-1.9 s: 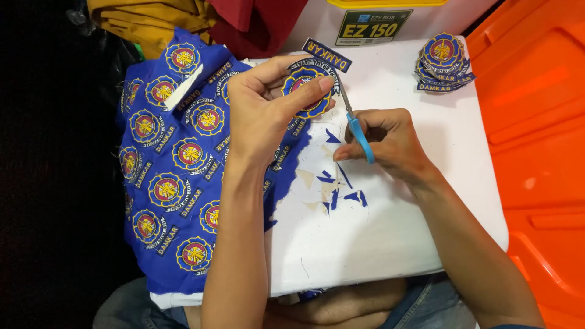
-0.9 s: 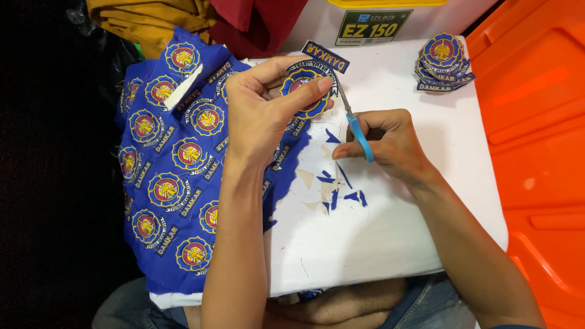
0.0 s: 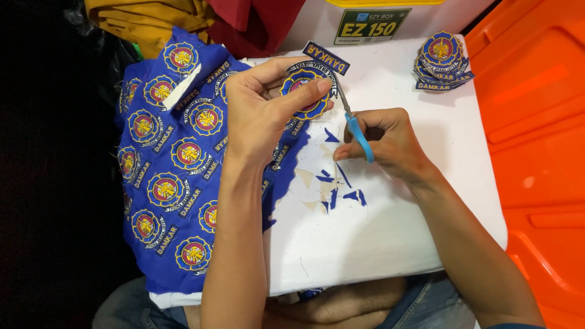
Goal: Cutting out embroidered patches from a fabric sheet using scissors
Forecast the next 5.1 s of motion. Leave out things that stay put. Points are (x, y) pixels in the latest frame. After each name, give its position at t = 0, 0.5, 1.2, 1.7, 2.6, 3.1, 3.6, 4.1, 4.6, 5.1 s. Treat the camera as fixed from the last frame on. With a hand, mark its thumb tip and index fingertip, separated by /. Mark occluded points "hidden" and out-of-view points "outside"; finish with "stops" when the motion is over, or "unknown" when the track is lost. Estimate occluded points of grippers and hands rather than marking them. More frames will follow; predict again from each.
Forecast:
blue-handled scissors: (351, 119) (350, 118) (350, 118) (349, 118) (349, 116) (348, 116) (360, 108) (411, 88) (400, 88) (395, 88)
embroidered DAMKAR patch: (310, 84) (309, 84) (309, 85) (309, 83) (308, 82) (308, 83) (295, 79) (342, 106) (327, 98) (318, 97)
left hand: (330, 84)/(322, 68) (329, 84)/(320, 66) (329, 85)/(324, 66) (329, 83)/(320, 67) (326, 82)/(317, 68) (327, 82)/(319, 67) (309, 71)/(313, 68) (358, 101)/(351, 81) (342, 91)/(330, 73) (337, 91)/(324, 75)
right hand: (334, 156)/(367, 151) (330, 152)/(371, 149) (330, 153)/(369, 148) (330, 153)/(369, 148) (330, 152)/(366, 150) (329, 152)/(368, 150) (337, 143)/(372, 144) (368, 106)/(373, 94) (364, 108)/(378, 122) (364, 115)/(372, 124)

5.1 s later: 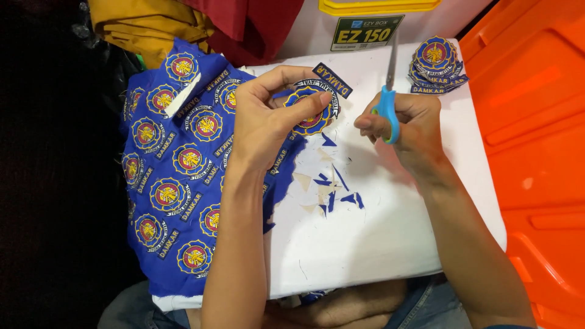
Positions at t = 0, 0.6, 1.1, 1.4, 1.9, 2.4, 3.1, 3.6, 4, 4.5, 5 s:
blue-handled scissors: (388, 93) (374, 96) (368, 119) (364, 145) (356, 152) (353, 156) stops
embroidered DAMKAR patch: (313, 102) (300, 88) (309, 73) (313, 86) (329, 107) (331, 114) stops
left hand: (330, 97)/(318, 81) (323, 92)/(320, 65) (311, 88)/(305, 91) (309, 107)/(293, 90) (317, 115)/(313, 104) (319, 118)/(317, 108) (321, 121)/(313, 120) (319, 118)/(316, 112) (319, 117)/(316, 111) stops
right hand: (358, 119)/(367, 128) (346, 129)/(381, 125) (356, 159)/(383, 145) (364, 186)/(393, 166) (356, 193)/(394, 161) (354, 196)/(394, 160) (352, 194)/(392, 164) (355, 196)/(392, 166) (353, 194)/(390, 161) stops

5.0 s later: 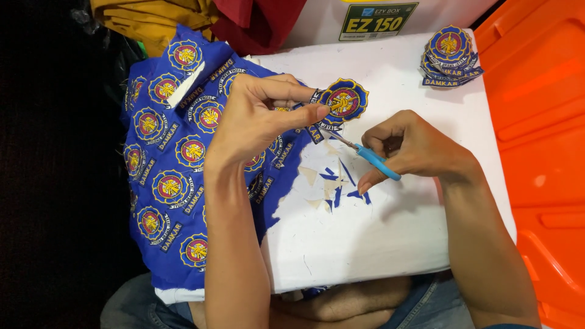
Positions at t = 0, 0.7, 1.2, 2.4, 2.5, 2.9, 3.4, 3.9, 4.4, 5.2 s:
blue-handled scissors: (360, 149) (360, 149) (361, 139) (360, 140) (360, 140) (359, 140) (361, 140) (362, 140) (365, 126) (371, 102)
embroidered DAMKAR patch: (339, 106) (339, 103) (333, 83) (335, 88) (335, 90) (337, 91) (334, 89) (329, 88) (328, 77) (333, 78)
left hand: (327, 109)/(322, 98) (327, 108)/(323, 96) (323, 90)/(317, 81) (324, 93)/(318, 82) (325, 95)/(319, 84) (324, 94)/(319, 86) (323, 92)/(316, 86) (319, 93)/(313, 81) (319, 87)/(299, 36) (327, 69)/(327, 73)
right hand: (360, 190)/(401, 156) (360, 191)/(402, 155) (357, 183)/(396, 159) (356, 183)/(394, 159) (357, 183)/(395, 159) (355, 183)/(397, 158) (357, 184)/(397, 157) (357, 185)/(396, 157) (344, 164)/(391, 141) (342, 127)/(397, 122)

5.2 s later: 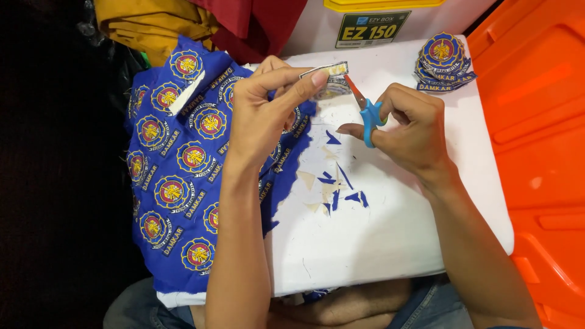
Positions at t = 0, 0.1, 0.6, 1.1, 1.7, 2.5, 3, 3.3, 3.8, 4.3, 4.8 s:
blue-handled scissors: (366, 107) (365, 107) (360, 106) (359, 107) (361, 107) (362, 106) (360, 107) (360, 107) (365, 104) (391, 88) (416, 75)
embroidered DAMKAR patch: (327, 85) (326, 90) (315, 97) (316, 101) (321, 99) (318, 98) (319, 100) (320, 101) (319, 96) (327, 93) (347, 111)
left hand: (321, 77)/(322, 80) (322, 78)/(320, 84) (317, 74)/(317, 87) (325, 80)/(320, 83) (327, 78)/(325, 80) (318, 76)/(316, 79) (328, 76)/(323, 79) (328, 75)/(325, 81) (323, 73)/(320, 78) (331, 80)/(329, 73) (351, 103)/(350, 89)
right hand: (338, 131)/(391, 126) (337, 132)/(390, 126) (340, 123)/(395, 120) (358, 116)/(390, 122) (359, 117)/(392, 124) (350, 120)/(391, 122) (352, 119)/(390, 125) (355, 117)/(391, 127) (349, 119)/(393, 122) (364, 105)/(400, 113) (375, 99)/(405, 104)

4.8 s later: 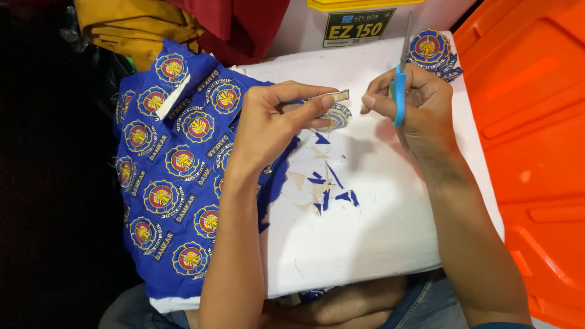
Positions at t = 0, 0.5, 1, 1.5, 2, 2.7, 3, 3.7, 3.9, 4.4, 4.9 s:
blue-handled scissors: (400, 73) (398, 73) (385, 86) (386, 82) (372, 94) (388, 81) (398, 71) (400, 74) (394, 77) (386, 79) (391, 74)
embroidered DAMKAR patch: (333, 111) (333, 115) (340, 121) (341, 105) (346, 109) (348, 103) (352, 97) (349, 100) (348, 98) stops
left hand: (336, 103)/(334, 89) (335, 106)/(333, 91) (335, 117)/(341, 91) (342, 98)/(344, 89) (346, 101)/(345, 98) (336, 93)/(330, 94) (327, 88)/(327, 89) (350, 107)/(321, 74) (349, 100)/(348, 91) (350, 101)/(349, 102) (346, 97)/(343, 100)
right hand: (361, 98)/(391, 102) (361, 99)/(384, 105) (351, 112)/(381, 111) (355, 106)/(382, 108) (351, 112)/(376, 114) (359, 102)/(388, 104) (370, 95)/(395, 99) (368, 94)/(391, 100) (365, 99)/(388, 103) (357, 102)/(384, 106) (361, 100)/(387, 104)

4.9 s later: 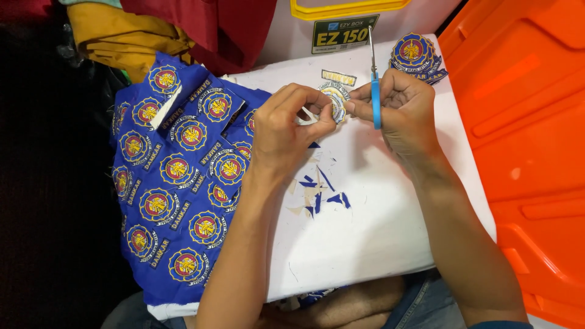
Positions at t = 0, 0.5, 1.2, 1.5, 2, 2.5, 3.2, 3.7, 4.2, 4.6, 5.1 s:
blue-handled scissors: (375, 79) (383, 73) (377, 78) (381, 77) (343, 121) (343, 115) (342, 113) (384, 73) (402, 64) (388, 76) (375, 85)
embroidered DAMKAR patch: (333, 99) (338, 94) (337, 94) (332, 92) (303, 71) (308, 69) (309, 71) (340, 93) (350, 86) (343, 104) (344, 97)
left hand: (331, 103)/(328, 105) (321, 98)/(320, 95) (331, 96)/(329, 97) (327, 97)/(327, 95) (303, 76)/(305, 79) (303, 78)/(305, 79) (304, 80)/(307, 81) (333, 105)/(334, 103) (341, 128)/(305, 159) (336, 107)/(332, 88) (337, 94)/(337, 87)
right hand: (347, 105)/(373, 107) (354, 99)/(379, 101) (348, 103)/(377, 105) (345, 100)/(371, 106) (333, 151)/(356, 161) (336, 142)/(355, 156) (334, 140)/(356, 153) (351, 97)/(379, 108) (364, 88)/(390, 97) (350, 98)/(377, 104) (345, 100)/(377, 109)

